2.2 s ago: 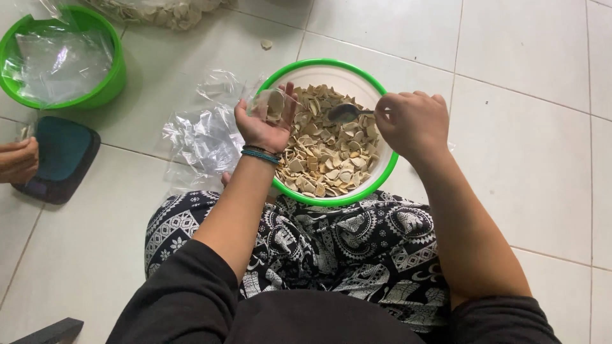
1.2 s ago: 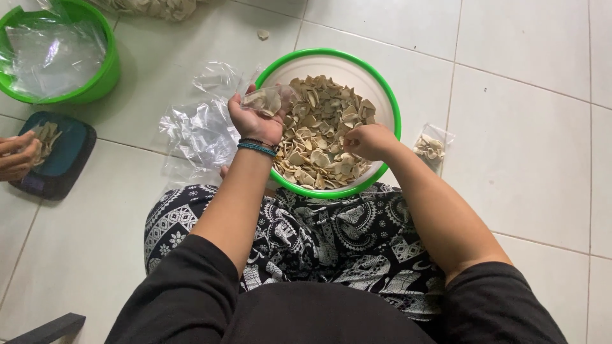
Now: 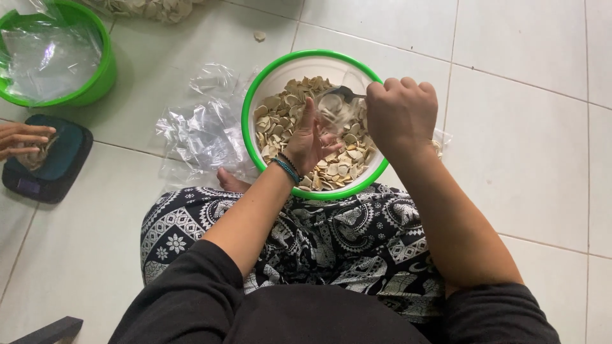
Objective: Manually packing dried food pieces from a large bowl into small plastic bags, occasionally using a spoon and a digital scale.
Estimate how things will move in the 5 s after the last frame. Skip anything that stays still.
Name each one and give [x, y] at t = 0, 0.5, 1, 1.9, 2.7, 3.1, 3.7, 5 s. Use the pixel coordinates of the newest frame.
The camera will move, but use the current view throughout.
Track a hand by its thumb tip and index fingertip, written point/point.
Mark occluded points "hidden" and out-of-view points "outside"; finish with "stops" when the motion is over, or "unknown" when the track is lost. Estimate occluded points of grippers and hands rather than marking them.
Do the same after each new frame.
metal spoon: [354, 96] [371, 65] [326, 88] [332, 95] [353, 98] [368, 86] [357, 103] [373, 124]
small clear plastic bag of dried food pieces: [330, 112] [312, 99] [322, 105] [334, 113] [154, 57] outside [36, 145] [44, 153]
left hand: [308, 97]/[327, 109] [293, 94]/[312, 94] [298, 90]/[312, 101] [347, 138]/[309, 95] [174, 68]/[154, 53] [11, 152]/outside [42, 161]/[24, 151] [97, 189]/[38, 191]
right hand: [376, 102]/[380, 104] [400, 69]/[401, 80] [319, 119]/[336, 104] [347, 106]/[351, 100] [355, 106]/[358, 101] [363, 95]/[370, 98] [359, 111]/[362, 113] [377, 129]/[381, 131]

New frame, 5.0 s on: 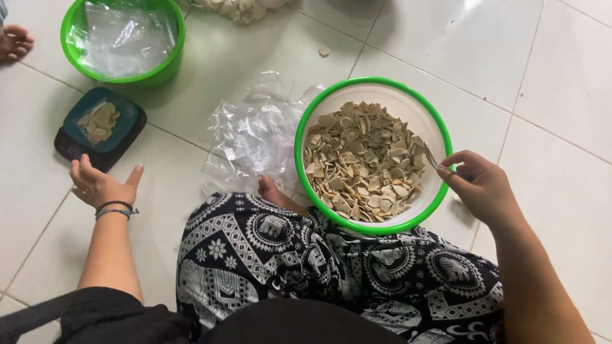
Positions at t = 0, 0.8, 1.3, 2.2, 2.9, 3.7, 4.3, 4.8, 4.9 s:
metal spoon: [435, 164] [447, 178] [444, 178] [436, 181] [436, 181] [421, 163] [421, 164] [438, 152] [455, 165]
small clear plastic bag of dried food pieces: [98, 121] [98, 121] [98, 121] [104, 113] [95, 114] [144, 111] [159, 98] [151, 135] [145, 122]
left hand: [139, 168]/[86, 158] [144, 234]/[115, 238] [141, 236]/[115, 239] [131, 129]/[131, 122] [71, 123]/[75, 121] [107, 89]/[113, 93] [123, 72]/[121, 78] [107, 114]/[128, 117] [104, 108]/[129, 97]
right hand: [439, 170]/[442, 173] [449, 187]/[453, 187] [446, 186]/[450, 187] [443, 188]/[444, 190] [445, 187]/[447, 192] [434, 169]/[438, 168] [431, 170]/[439, 169] [445, 156]/[450, 155] [461, 173]/[468, 174]

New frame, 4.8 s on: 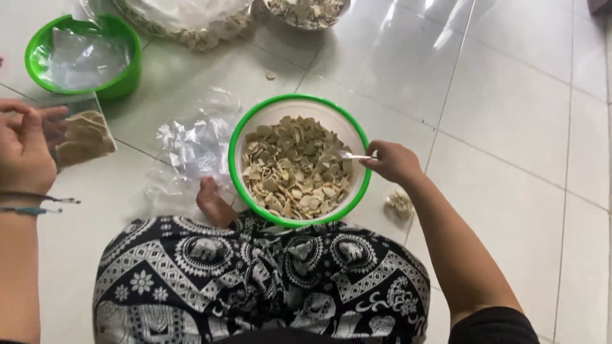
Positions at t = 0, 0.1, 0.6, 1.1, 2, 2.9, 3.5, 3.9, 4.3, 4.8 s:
metal spoon: [355, 157] [367, 167] [383, 179] [355, 165] [295, 132] [325, 122] [331, 152] [309, 157] [331, 154] [347, 125]
small clear plastic bag of dried food pieces: [81, 134] [76, 122] [99, 129] [187, 124] [294, 171] [301, 155] [245, 123] [263, 127] [275, 129] [294, 137]
left hand: [30, 108]/[57, 115] [25, 101]/[62, 99] [53, 102]/[61, 107] [155, 100]/[151, 94] [300, 161]/[298, 160] [280, 138]/[311, 149] [224, 103]/[240, 106] [237, 108]/[253, 116] [252, 107]/[254, 132] [279, 125]/[272, 141]
right hand: [360, 159]/[367, 160] [371, 173]/[381, 175] [393, 188]/[404, 187] [362, 174]/[369, 173] [296, 151]/[299, 158] [321, 141]/[320, 146] [346, 157]/[348, 154] [308, 165]/[310, 167] [334, 155]/[338, 159] [361, 121]/[369, 129]

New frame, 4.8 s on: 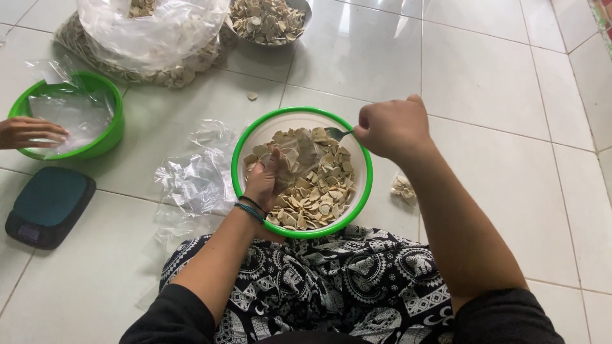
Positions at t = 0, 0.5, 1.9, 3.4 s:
metal spoon: [344, 133] [323, 126] [294, 171] [282, 190]
left hand: [279, 147]/[275, 163] [272, 144]/[298, 142] [328, 192]/[292, 150] [313, 187]/[307, 171]
right hand: [357, 126]/[365, 132] [346, 127]/[347, 124] [309, 162]/[320, 159] [293, 181]/[305, 177]

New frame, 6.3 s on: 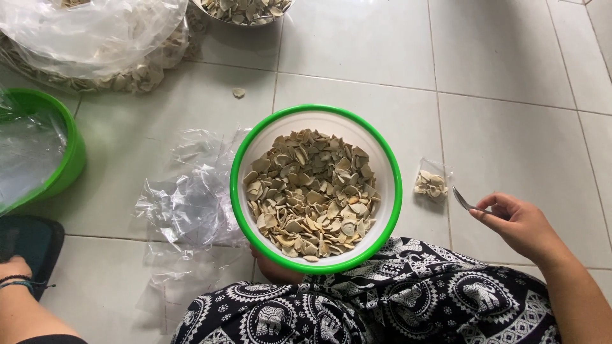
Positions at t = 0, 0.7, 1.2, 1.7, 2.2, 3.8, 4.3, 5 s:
metal spoon: [468, 205] [467, 211] [472, 215] [477, 208] [477, 195] [407, 205] [335, 210] hidden
small clear plastic bag of dried food pieces: hidden outside outside outside outside hidden [118, 244] [359, 199]
right hand: [471, 213]/[477, 219] [467, 214]/[473, 219] [471, 217]/[475, 218] [473, 210]/[479, 212] [472, 200]/[481, 202] [422, 209]/[428, 202] [353, 214]/[359, 213] [339, 248]/[357, 177]

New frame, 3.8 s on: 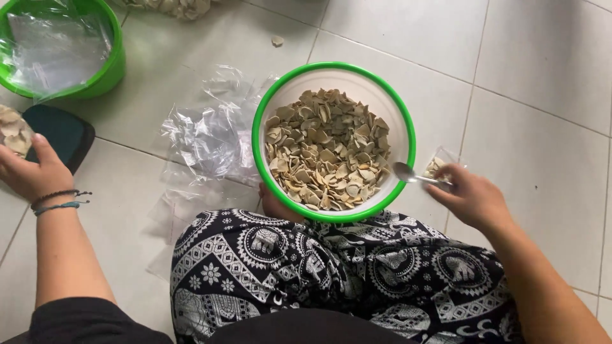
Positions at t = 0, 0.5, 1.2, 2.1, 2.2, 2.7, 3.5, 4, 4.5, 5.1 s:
metal spoon: [415, 177] [345, 170] hidden [411, 208] [411, 208] [411, 208] [411, 208] [411, 208] [363, 180] [365, 175]
small clear plastic bag of dried food pieces: hidden [156, 125] [374, 147] [374, 159] [370, 162] [391, 164] [422, 154] [416, 156] [420, 161] [420, 161]
right hand: [428, 186]/[435, 182] [360, 181]/[366, 182] [343, 193]/[377, 129] [397, 169]/[397, 157] [388, 172]/[390, 162] [417, 159]/[425, 153] [432, 147]/[435, 145] [436, 152]/[449, 145] [349, 167]/[351, 162] [351, 161]/[354, 160]

